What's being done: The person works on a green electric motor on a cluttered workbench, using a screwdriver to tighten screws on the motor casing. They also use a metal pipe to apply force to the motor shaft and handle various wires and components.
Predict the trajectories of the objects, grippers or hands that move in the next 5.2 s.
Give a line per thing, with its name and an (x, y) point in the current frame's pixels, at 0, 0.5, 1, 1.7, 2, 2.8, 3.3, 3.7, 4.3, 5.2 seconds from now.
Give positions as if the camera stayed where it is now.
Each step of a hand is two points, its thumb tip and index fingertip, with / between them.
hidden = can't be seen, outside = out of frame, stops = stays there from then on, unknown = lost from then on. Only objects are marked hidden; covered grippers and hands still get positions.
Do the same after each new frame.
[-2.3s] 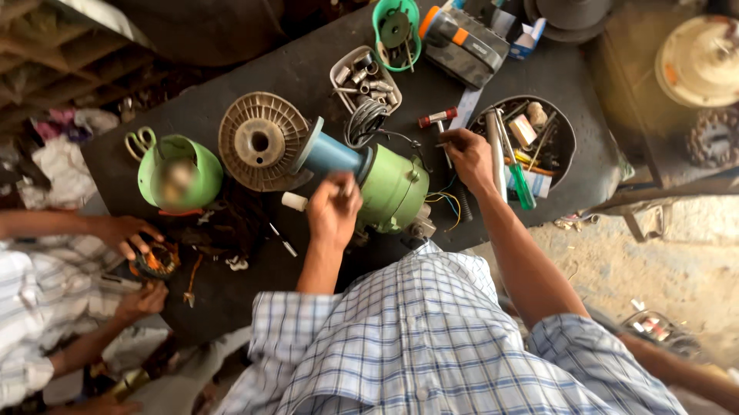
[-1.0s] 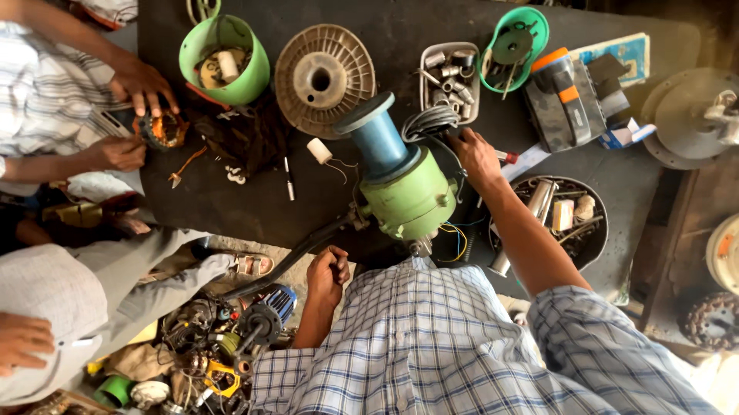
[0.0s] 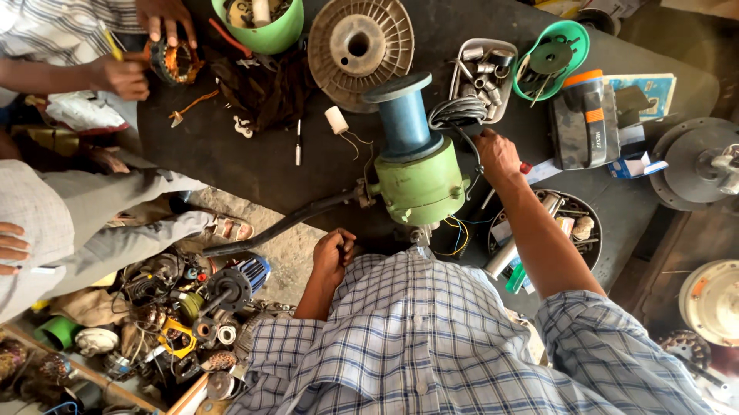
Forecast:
green electric motor: (419, 182) (419, 182) (419, 182) (419, 182) (419, 182) (419, 182) (419, 182) (419, 182) (419, 182) (435, 196)
left hand: (343, 242)/(350, 240) (343, 241)/(350, 240) (348, 237)/(356, 238) (347, 239)/(355, 237) (347, 237)/(354, 237) (347, 237)/(354, 235) (344, 236)/(352, 233) (342, 233)/(351, 230) (428, 204)/(433, 176) (474, 207)/(496, 192)
right hand: (479, 148)/(473, 145) (488, 159)/(484, 151) (499, 176)/(497, 171) (517, 190)/(514, 187) (515, 189)/(511, 188) (482, 194)/(472, 185) (454, 189)/(464, 182) (455, 191)/(463, 187) (475, 203)/(472, 184) (487, 229)/(489, 220)

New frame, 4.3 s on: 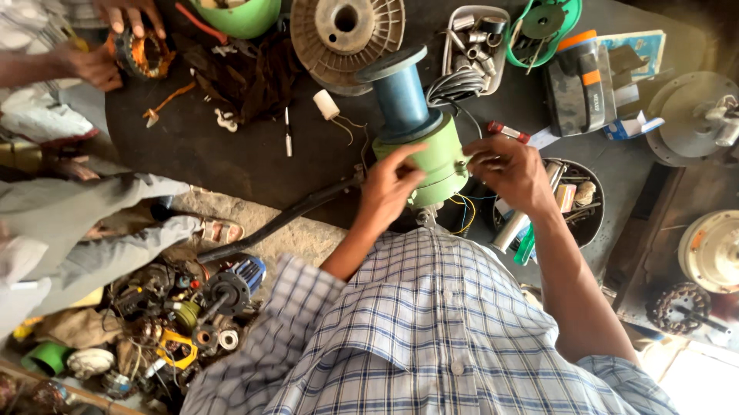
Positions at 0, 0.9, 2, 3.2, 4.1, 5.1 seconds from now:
left hand: (423, 176)/(425, 146) (469, 174)/(491, 155) (471, 173)/(488, 152) (469, 172)/(487, 154) (470, 170)/(488, 151) (474, 162)/(504, 156)
right hand: (471, 168)/(465, 148) (485, 196)/(486, 186) (475, 187)/(475, 182) (472, 189)/(478, 183) (479, 189)/(483, 176) (471, 190)/(478, 187)

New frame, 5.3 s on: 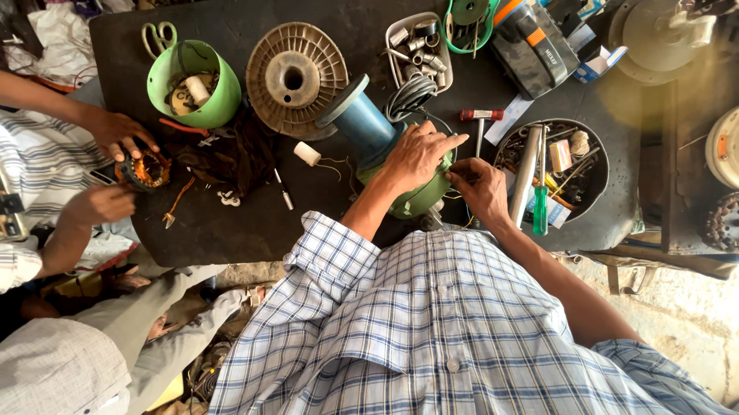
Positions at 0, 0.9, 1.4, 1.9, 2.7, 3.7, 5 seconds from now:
left hand: (437, 153)/(464, 133) (439, 153)/(469, 128) (439, 156)/(468, 126) (437, 158)/(469, 129) (444, 152)/(466, 119) (450, 169)/(428, 112) (450, 170)/(425, 117)
right hand: (447, 177)/(454, 170) (454, 173)/(454, 170) (450, 177)/(453, 171) (451, 176)/(454, 172) (451, 178)/(454, 171) (436, 154)/(443, 145) (434, 150)/(447, 141)

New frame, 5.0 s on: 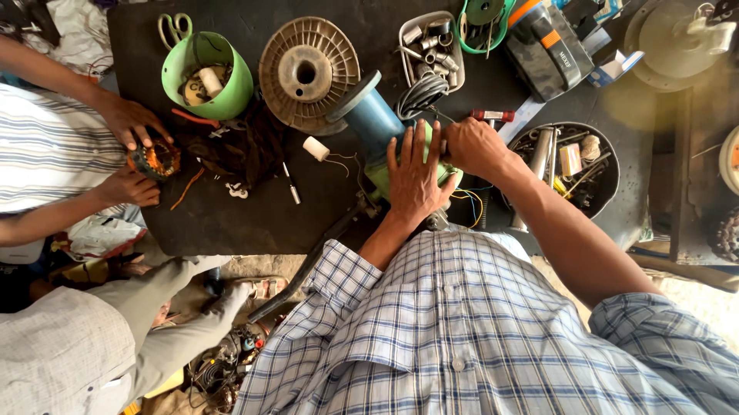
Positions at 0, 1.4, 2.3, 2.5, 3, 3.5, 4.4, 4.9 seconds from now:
green-handled screwdriver: hidden (539, 83) (413, 105) (413, 103) (405, 108) (411, 111) stops
left hand: (455, 177)/(435, 122) (453, 166)/(428, 119) (446, 141)/(438, 138) (446, 141)/(436, 140) (437, 133)/(423, 122) (436, 129)/(429, 118) stops
right hand: (441, 154)/(454, 147) (550, 79)/(571, 43) (409, 88)/(373, 60) (408, 84)/(375, 59) (384, 89)/(353, 68) (381, 95)/(364, 67) (384, 94)/(367, 66) (387, 62)/(376, 74)

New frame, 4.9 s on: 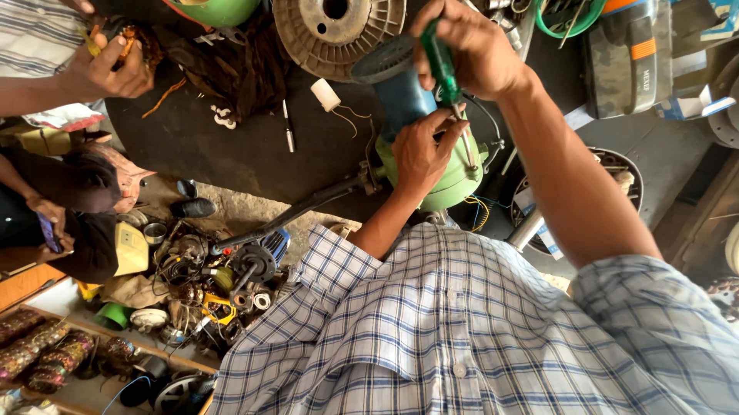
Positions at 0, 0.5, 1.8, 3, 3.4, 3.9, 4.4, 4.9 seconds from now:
green-handled screwdriver: (451, 95) (464, 86) (489, 74) (477, 67) (476, 68) (470, 70) (470, 76) (474, 74)
green electric motor: (432, 168) (432, 168) (442, 156) stops
left hand: (467, 121)/(464, 107) (458, 124)/(454, 105) (442, 138)/(446, 102) stops
right hand: (439, 26)/(420, 35) (448, 28)/(444, 17) (513, 7)/(491, 34) (486, 1)/(461, 13) outside/(456, 13) (470, 1)/(447, 15) (475, 24)/(455, 28) (466, 29)/(454, 30)

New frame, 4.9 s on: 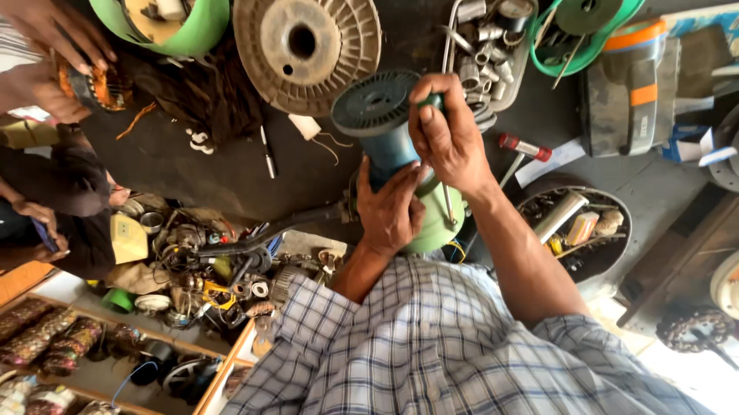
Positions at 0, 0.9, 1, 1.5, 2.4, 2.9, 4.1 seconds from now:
green-handled screwdriver: (440, 156) (440, 145) (442, 147) (433, 153) (437, 155) (445, 154) (606, 266)
left hand: (414, 195)/(420, 164) (409, 188)/(410, 165) (410, 190)/(415, 165) (410, 184)/(408, 157) (409, 177)/(407, 148) (411, 173)/(412, 147) (373, 209)/(357, 178)
right hand: (428, 108)/(418, 97) (434, 109)/(418, 97) (421, 106)/(421, 89) (425, 101)/(408, 96) (443, 92)/(430, 87) (453, 95)/(434, 90) (658, 278)/(668, 280)

